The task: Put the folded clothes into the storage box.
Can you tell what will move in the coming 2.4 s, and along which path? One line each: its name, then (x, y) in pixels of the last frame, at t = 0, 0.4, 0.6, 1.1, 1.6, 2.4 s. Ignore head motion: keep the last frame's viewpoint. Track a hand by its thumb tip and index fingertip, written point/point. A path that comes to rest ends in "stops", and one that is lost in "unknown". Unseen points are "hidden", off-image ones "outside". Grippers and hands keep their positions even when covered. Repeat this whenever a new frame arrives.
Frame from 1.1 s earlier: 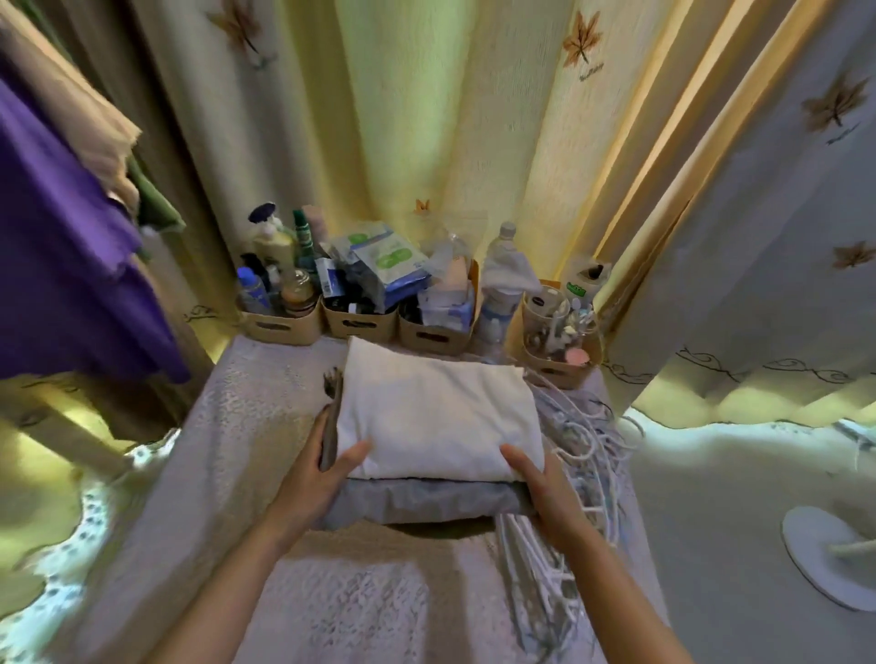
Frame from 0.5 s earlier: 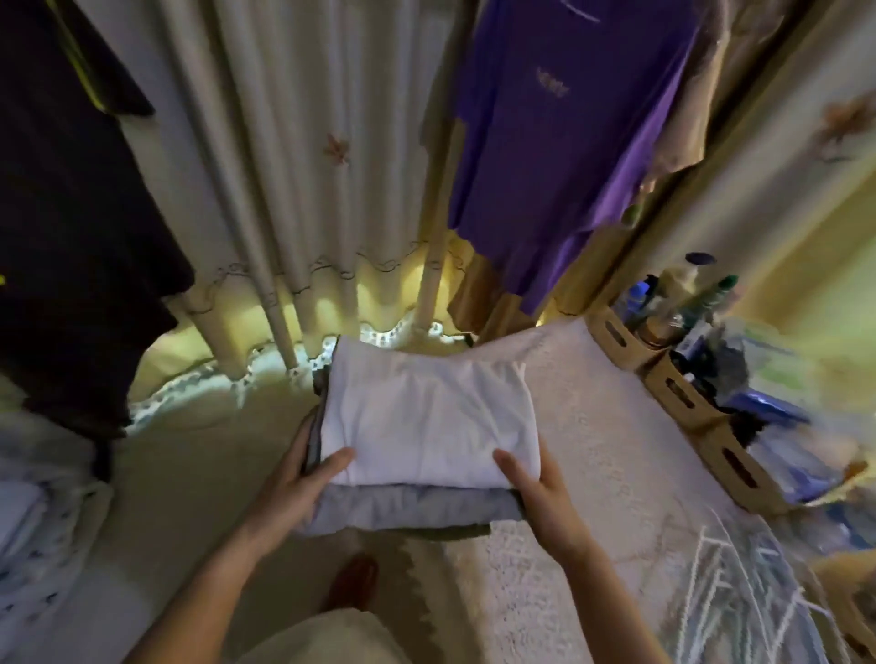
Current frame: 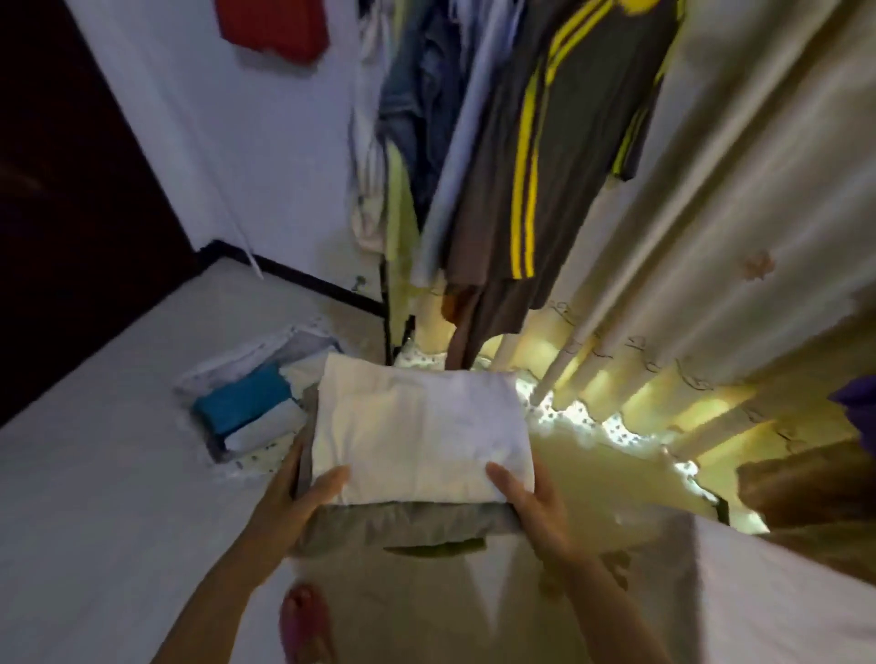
stack of folded white and gray clothes: (418, 446) (214, 337) (196, 294) (234, 236) (299, 355) (328, 397)
left hand: (347, 458)/(320, 415) (139, 353)/(114, 328) (128, 301)/(112, 289) (193, 252)/(175, 247) (278, 372)/(262, 363) (318, 414)/(301, 399)
right hand: (490, 468)/(495, 434) (277, 338)/(294, 313) (248, 285)/(264, 275) (265, 224)/(274, 218) (319, 349)/(325, 341) (345, 391)/(345, 373)

